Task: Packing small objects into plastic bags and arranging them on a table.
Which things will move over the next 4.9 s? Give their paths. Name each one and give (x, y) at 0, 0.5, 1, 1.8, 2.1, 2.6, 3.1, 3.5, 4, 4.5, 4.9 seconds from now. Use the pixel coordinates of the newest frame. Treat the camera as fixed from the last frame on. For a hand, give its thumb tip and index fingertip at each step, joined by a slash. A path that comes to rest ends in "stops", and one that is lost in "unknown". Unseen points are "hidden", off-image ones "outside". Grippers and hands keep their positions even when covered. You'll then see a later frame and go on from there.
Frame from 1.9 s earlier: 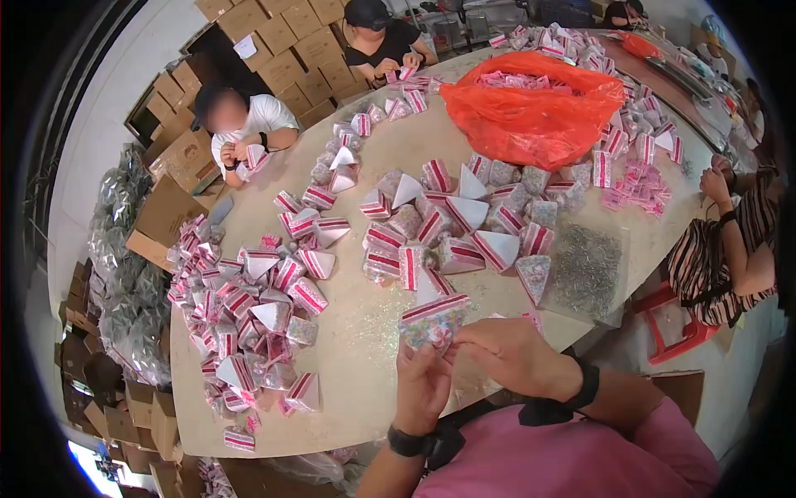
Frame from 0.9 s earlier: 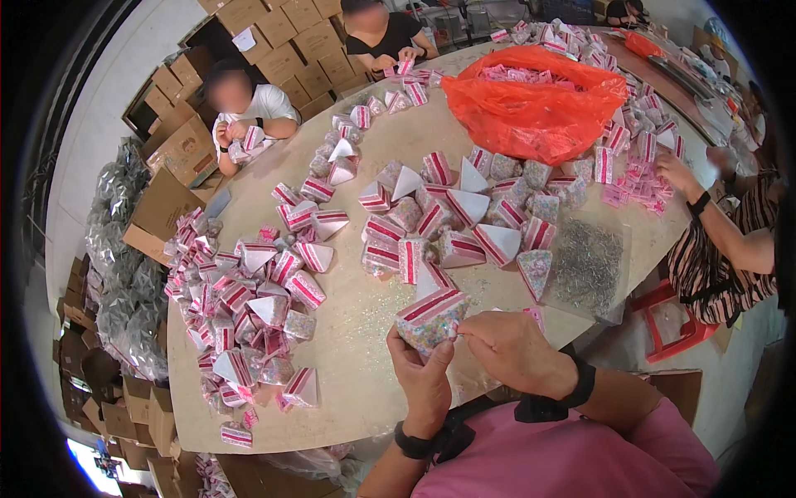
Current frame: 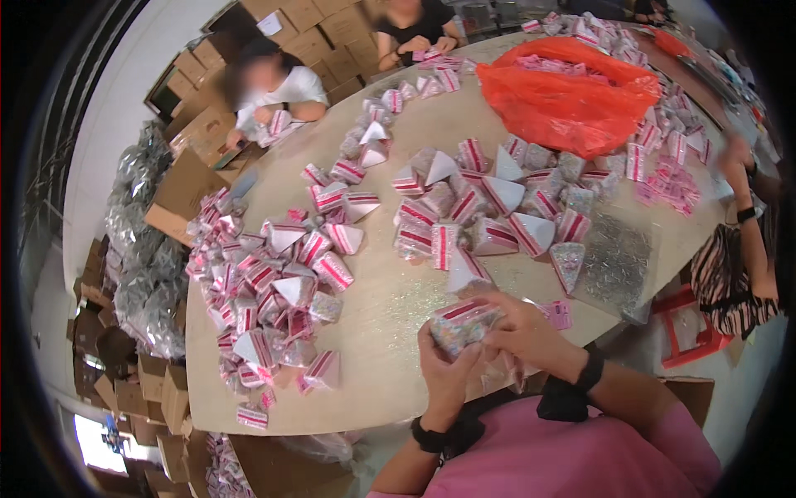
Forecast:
glittery cake-slice ornament: (464, 326) (328, 306) (337, 348) stops
glittery cake-slice ornament: (468, 271) (468, 271) (468, 271) (473, 307) (486, 317) (485, 325) (489, 324) (490, 328) (482, 314) (467, 278) (470, 278)
left hand: (476, 345)/(445, 317) (328, 324)/(331, 310) (451, 297)/(422, 279) (441, 307)/(463, 299) (456, 314)/(478, 307) (460, 323)/(482, 312) (481, 335)/(483, 311) (462, 330)/(482, 313) (475, 314)/(477, 299) (462, 278)/(448, 263) (463, 278)/(458, 268)
right hand: (491, 340)/(481, 305) (540, 317)/(532, 310) (608, 288)/(608, 282) (625, 247)/(624, 251) (619, 265)/(618, 265) (614, 259)/(617, 256) (629, 255)/(627, 253) (568, 299)/(569, 296) (560, 303)/(561, 302) (535, 308)/(535, 304) (504, 305)/(507, 305)

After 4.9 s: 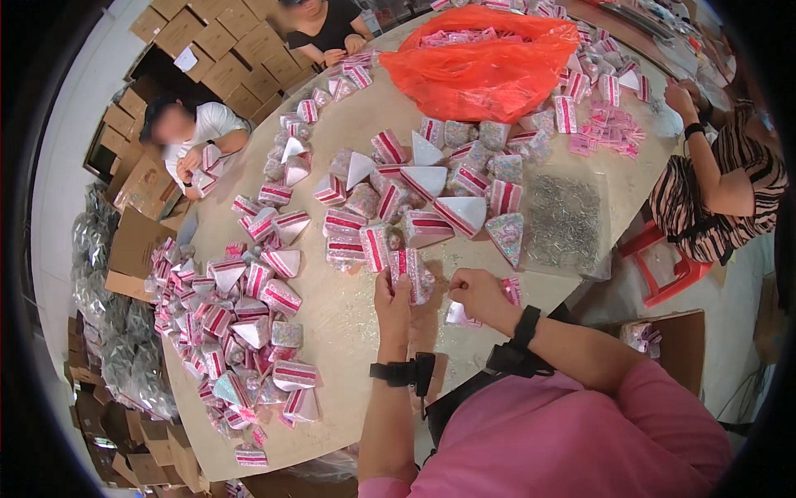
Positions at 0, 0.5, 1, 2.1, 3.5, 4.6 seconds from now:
glittery cake-slice ornament: (410, 274) (415, 277) (423, 289) (432, 267) (392, 318) (356, 339)
pink paper tag: (463, 314) (461, 290) (469, 286) hidden hidden hidden
left hand: (403, 275)/(397, 266) (408, 276)/(405, 266) (426, 292)/(403, 274) (462, 335)/(467, 348) (415, 334)/(383, 314) (386, 354)/(345, 332)
right hand: (452, 293)/(456, 292) (463, 280)/(463, 280) (471, 268)/(472, 268) (477, 350)/(481, 339) (437, 338)/(426, 326) (395, 358)/(390, 353)

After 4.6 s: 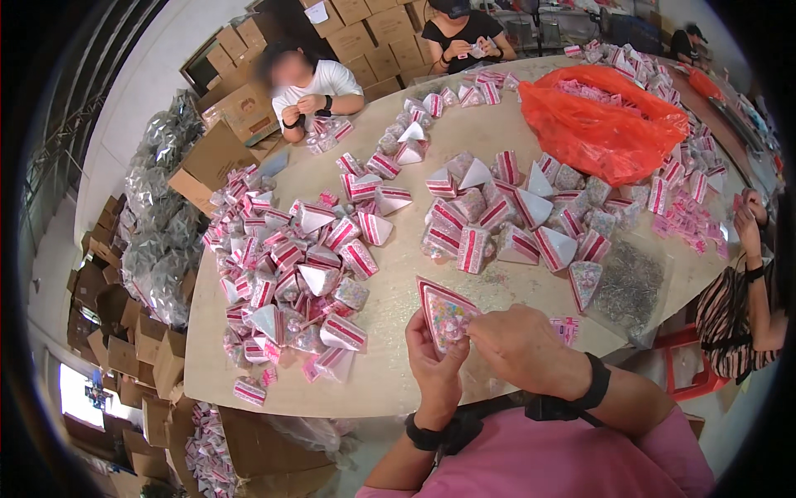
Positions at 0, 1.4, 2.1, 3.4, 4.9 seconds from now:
small stack of pink tags: (563, 330) (563, 330) (563, 330) (563, 330) (531, 312)
left hand: (466, 338)/(430, 308) (473, 338)/(431, 308) (475, 340)/(433, 311) (508, 364)/(514, 341) (500, 318)/(527, 321)
right hand: (478, 342)/(477, 336) (486, 338)/(488, 335) (489, 336)/(490, 333) (622, 310)/(622, 300) (560, 320)/(559, 316)

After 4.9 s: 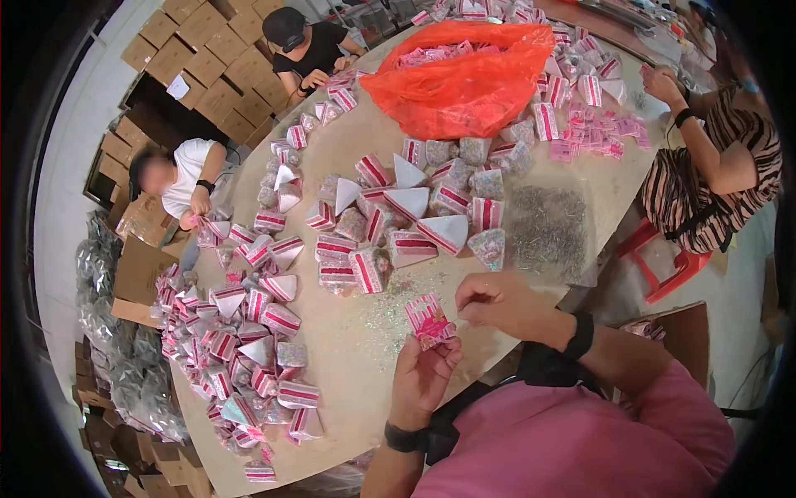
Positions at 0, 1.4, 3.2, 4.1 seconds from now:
small stack of pink tags: (429, 320) (489, 300) stops
left hand: (407, 335)/(437, 324) (434, 377)/(430, 338) (433, 356)/(431, 362) (426, 346)/(430, 353)
right hand: (462, 315)/(460, 311) (435, 366)/(439, 371) (435, 342)/(437, 349) (439, 334)/(439, 337)

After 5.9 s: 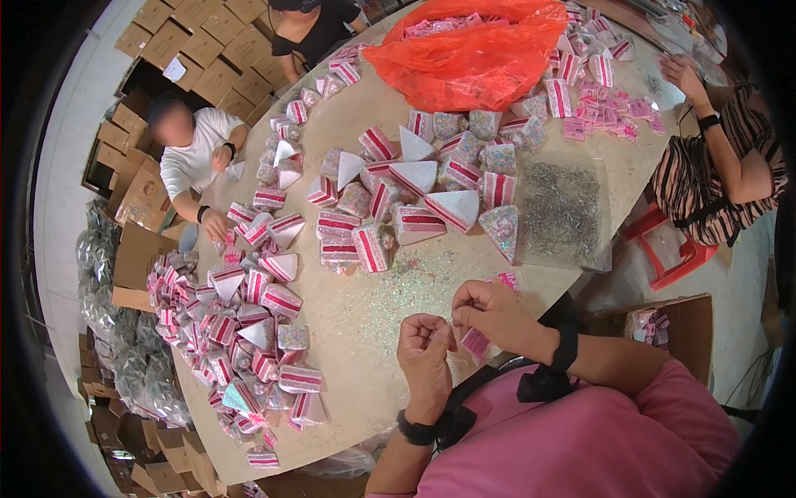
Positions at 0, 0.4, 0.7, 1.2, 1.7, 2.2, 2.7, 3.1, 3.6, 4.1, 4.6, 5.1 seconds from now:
pink paper tag: (475, 342) (474, 338) (476, 339) (479, 342) (479, 343) (483, 342) (482, 346) (477, 323) hidden hidden hidden hidden
left hand: (444, 325)/(434, 318) (448, 323)/(440, 316) (453, 328)/(444, 317) (451, 329)/(444, 319) (449, 326)/(449, 322) (449, 326)/(449, 325) (451, 329)/(451, 328) (452, 329)/(452, 331) (443, 323)/(444, 325) (459, 344)/(448, 319) (457, 364)/(447, 351) (448, 346)/(451, 358)
right hand: (455, 315)/(457, 313) (459, 312)/(461, 309) (459, 310)/(460, 310) (458, 312)/(457, 313) (456, 313)/(457, 313) (457, 316)/(454, 317) (458, 312)/(461, 317) (495, 246)/(494, 253) (468, 301)/(462, 296) (450, 331)/(447, 336) (454, 351)/(454, 354) (468, 360)/(467, 353)

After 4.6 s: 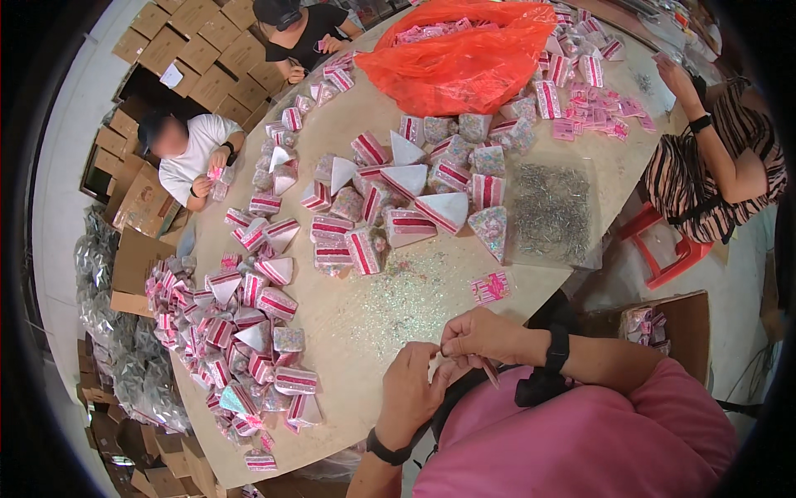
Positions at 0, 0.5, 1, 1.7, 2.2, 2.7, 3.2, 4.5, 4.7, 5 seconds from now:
glittery cake-slice ornament: (489, 230) (489, 230) (488, 229) (413, 306) (406, 319) (407, 324) (394, 340) (312, 401) (319, 393) (325, 385)
left hand: (449, 362)/(438, 350) (439, 345)/(443, 356) (497, 265)/(502, 216) (425, 322)/(401, 288) (400, 338)/(378, 303) (407, 338)/(378, 308) (409, 349)/(379, 329) (350, 407)/(319, 378) (362, 400)/(323, 374) (365, 393)/(328, 367)
right hand: (445, 349)/(445, 353) (459, 359)/(458, 351) (510, 336)/(511, 328) (510, 324)/(510, 324) (496, 327)/(501, 329) (486, 328)/(491, 330) (502, 316)/(498, 318) (361, 399)/(349, 394) (364, 393)/(353, 390) (372, 387)/(361, 384)

